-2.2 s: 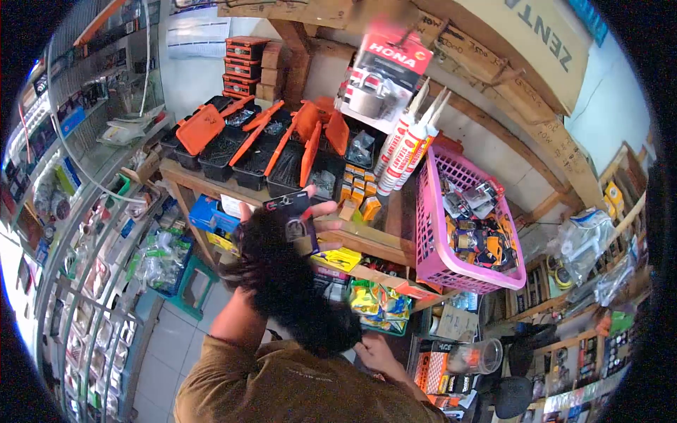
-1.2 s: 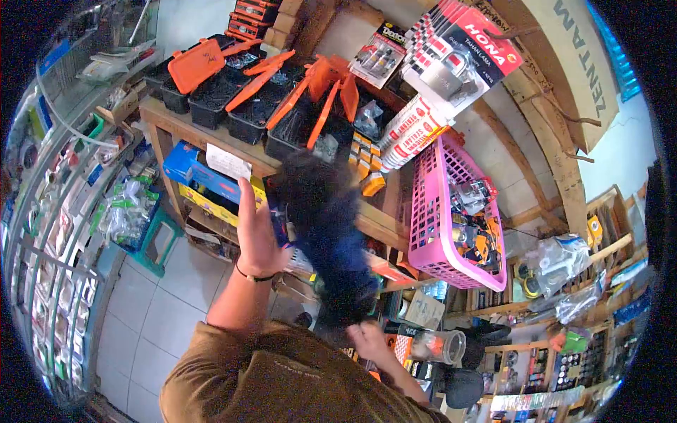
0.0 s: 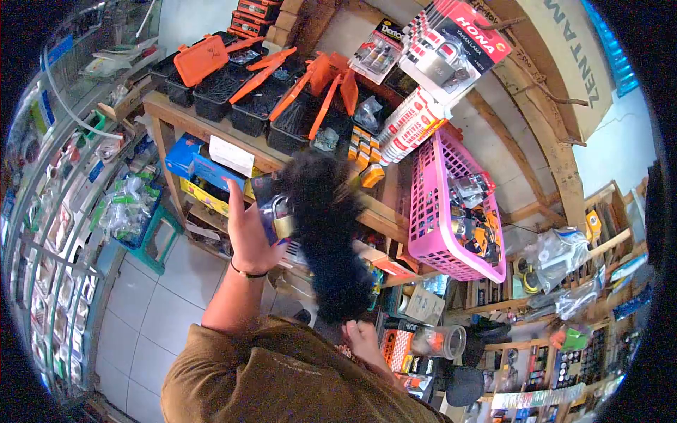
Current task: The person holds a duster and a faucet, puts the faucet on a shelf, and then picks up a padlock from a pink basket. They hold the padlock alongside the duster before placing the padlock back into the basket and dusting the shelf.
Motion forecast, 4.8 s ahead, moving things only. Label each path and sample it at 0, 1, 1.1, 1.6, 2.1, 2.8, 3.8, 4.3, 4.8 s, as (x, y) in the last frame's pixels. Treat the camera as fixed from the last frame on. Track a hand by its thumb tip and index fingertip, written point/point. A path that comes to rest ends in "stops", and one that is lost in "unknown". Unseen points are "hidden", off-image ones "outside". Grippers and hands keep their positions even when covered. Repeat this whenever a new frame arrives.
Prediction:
black feather duster with pink handle: (330, 241) (298, 243) (305, 241) (336, 235) (304, 250) (278, 265) (283, 257) (298, 251) (306, 242)
brass padlock in dark blister pack: (275, 209) (242, 200) (247, 213) (257, 208) (268, 204) (284, 198) (277, 198) (284, 193) (277, 198)
left hand: (229, 179)/(297, 164) (209, 177)/(283, 158) (209, 176)/(281, 159) (211, 183)/(277, 165) (217, 183)/(291, 165) (234, 173)/(302, 158) (235, 174)/(291, 159) (238, 180)/(300, 165) (224, 178)/(294, 166)

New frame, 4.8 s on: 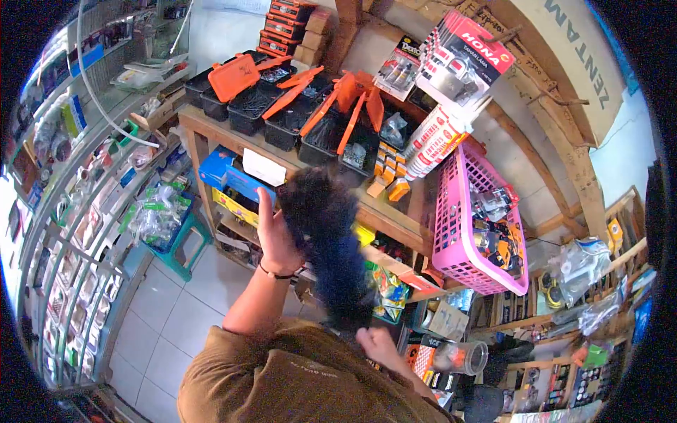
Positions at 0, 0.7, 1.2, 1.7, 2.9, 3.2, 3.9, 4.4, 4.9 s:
black feather duster with pink handle: (333, 252) (351, 244) (317, 256) (301, 277) (331, 274) (348, 264) (366, 247) (368, 241) (352, 251)
brass padlock in dark blister pack: (307, 206) (298, 213) (300, 211) (303, 210) (376, 218) (385, 212) (365, 209) (370, 193) (343, 202)
left hand: (259, 186)/(323, 176) (255, 189)/(318, 179) (269, 190)/(310, 178) (272, 184)/(325, 178) (345, 206)/(396, 194) (359, 199)/(406, 196) (351, 186)/(400, 185) (360, 168)/(401, 168) (327, 179)/(375, 173)
right hand: (361, 329)/(366, 340) (361, 325)/(365, 337) (354, 326)/(357, 339) (356, 330)/(364, 340) (372, 333)/(375, 338) (375, 332)/(377, 340) (382, 319)/(382, 334) (383, 314)/(383, 326) (377, 321)/(377, 333)

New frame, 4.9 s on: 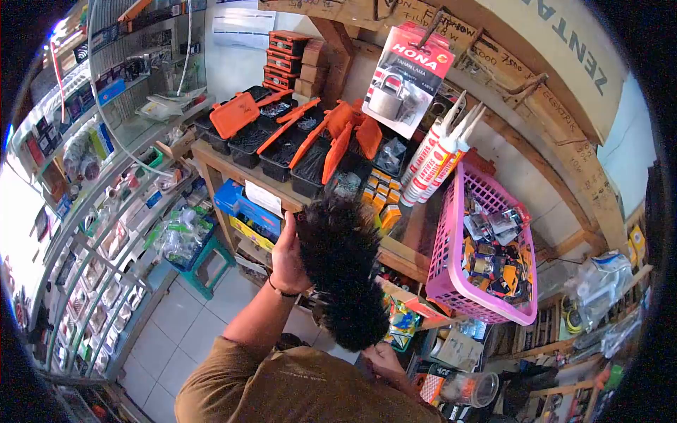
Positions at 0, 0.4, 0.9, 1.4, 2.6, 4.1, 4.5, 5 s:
black feather duster with pink handle: (345, 277) (356, 275) (370, 274) (359, 275) (335, 289) (359, 283) (340, 293) (316, 286)
brass padlock in dark blister pack: (303, 231) (313, 237) (327, 247) (326, 242) hidden (326, 257) (309, 249) (280, 226)
left hand: (287, 209)/(336, 202) (296, 212)/(346, 206) (300, 214)/(355, 209) (310, 209)/(364, 204) (306, 212)/(359, 209) (304, 229)/(347, 225) (296, 229)/(309, 224) (273, 217)/(319, 204)
right hand: (365, 347)/(365, 359) (367, 348)/(368, 365) (367, 350)/(368, 363) (367, 351)/(366, 363) (362, 359)/(365, 369) (368, 357)/(367, 370) (359, 360)/(361, 375) (351, 352)/(356, 365)

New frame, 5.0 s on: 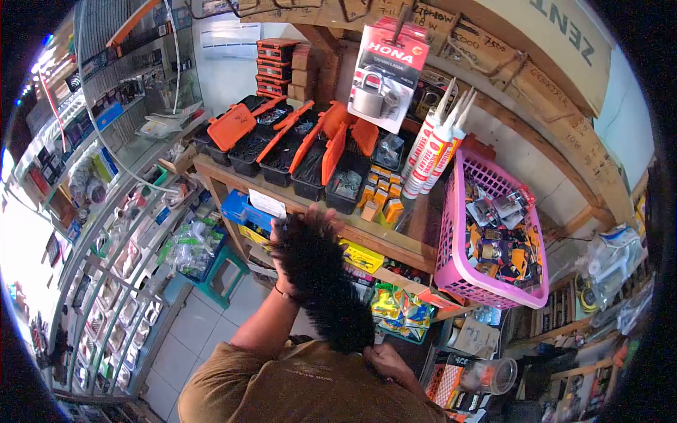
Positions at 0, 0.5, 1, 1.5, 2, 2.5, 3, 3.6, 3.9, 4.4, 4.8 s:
black feather duster with pink handle: (326, 286) (358, 275) (341, 271) (324, 288) (319, 285) (328, 269) (341, 249) (321, 251) (307, 260) (307, 260) (277, 302)
brass padlock in dark blister pack: (284, 231) (290, 230) (279, 223) (289, 219) (281, 217) (247, 240) (257, 232) (228, 243) (227, 250) (217, 259) (211, 261)
left hand: (276, 222)/(319, 206) (266, 199)/(308, 183) (261, 194)/(307, 180) (249, 203)/(301, 188) (241, 206)/(291, 188) (221, 210)/(274, 190) (219, 208)/(266, 187) (192, 225)/(232, 194) (186, 234)/(231, 203) (176, 244)/(217, 213) (173, 250)/(208, 221)
right hand: (365, 347)/(371, 361) (370, 348)/(372, 362) (365, 346)/(368, 361) (359, 349)/(365, 360) (346, 351)/(356, 363) (350, 341)/(354, 350) (348, 336)/(353, 347) (345, 329)/(356, 344) (334, 334)/(348, 348) (333, 337)/(344, 353) (332, 342)/(348, 356)

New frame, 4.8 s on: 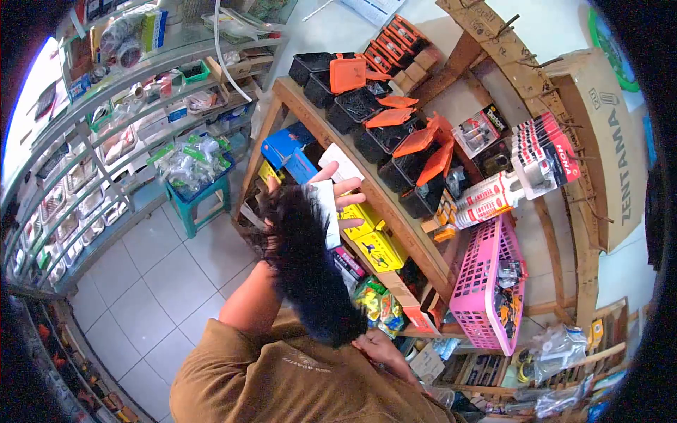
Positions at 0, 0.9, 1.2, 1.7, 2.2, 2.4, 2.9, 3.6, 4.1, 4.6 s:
black feather duster with pink handle: (310, 271) (329, 258) (341, 240) (338, 250) (341, 266) (366, 257) (425, 272) (467, 257) (464, 254) (463, 250)
brass padlock in dark blister pack: (324, 214) (341, 206) (352, 183) (368, 197) (386, 209) (381, 214) (373, 225) (373, 260) (377, 260) (378, 227)
left hand: (270, 175)/(340, 165) (283, 168)/(350, 157) (283, 162)/(352, 147) (312, 161)/(373, 154) (341, 169)/(399, 171) (343, 174)/(392, 176) (362, 189)/(381, 193) (385, 240)/(385, 230) (377, 255)/(382, 234) (380, 227)/(381, 216)
right hand: (360, 330)/(367, 347) (373, 322)/(380, 335) (374, 310)/(379, 327) (378, 314)/(380, 334) (379, 330)/(384, 344) (386, 328)/(387, 344) (411, 340)/(402, 358) (445, 273)/(444, 272) (444, 266)/(451, 271) (457, 277)/(467, 273)

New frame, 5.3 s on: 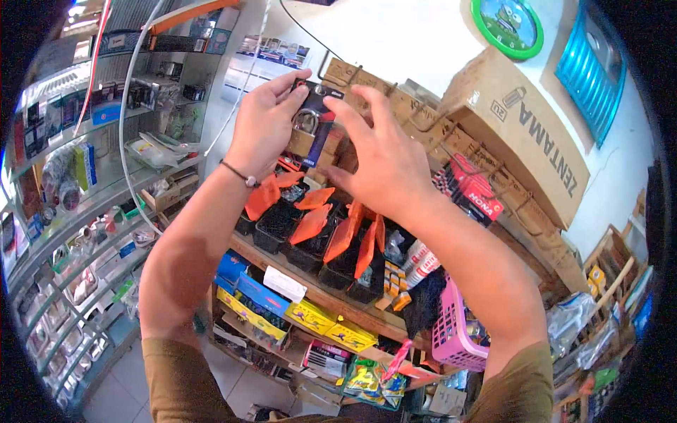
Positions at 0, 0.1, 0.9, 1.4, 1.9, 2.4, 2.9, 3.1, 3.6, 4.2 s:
brass padlock in dark blister pack: (312, 124) (306, 108) (422, 147) (420, 156) (415, 141) (413, 130) (408, 139) (408, 139) hidden hidden
left hand: (309, 90)/(315, 77) (303, 76)/(310, 64) (420, 110)/(419, 103) (422, 120)/(415, 115) (406, 123)/(400, 121) (403, 118)/(395, 117) (386, 138)/(374, 133) (403, 204)/(399, 196) (485, 365)/(495, 349) (462, 315)/(459, 311)
right hand: (335, 170)/(340, 105) (328, 149)/(334, 89) (417, 192)/(449, 132) (423, 198)/(449, 141) (419, 184)/(430, 139) (410, 167)/(416, 150) (374, 278)/(382, 264) (401, 374)/(399, 344) (487, 382)/(488, 361) (505, 331)/(502, 330)

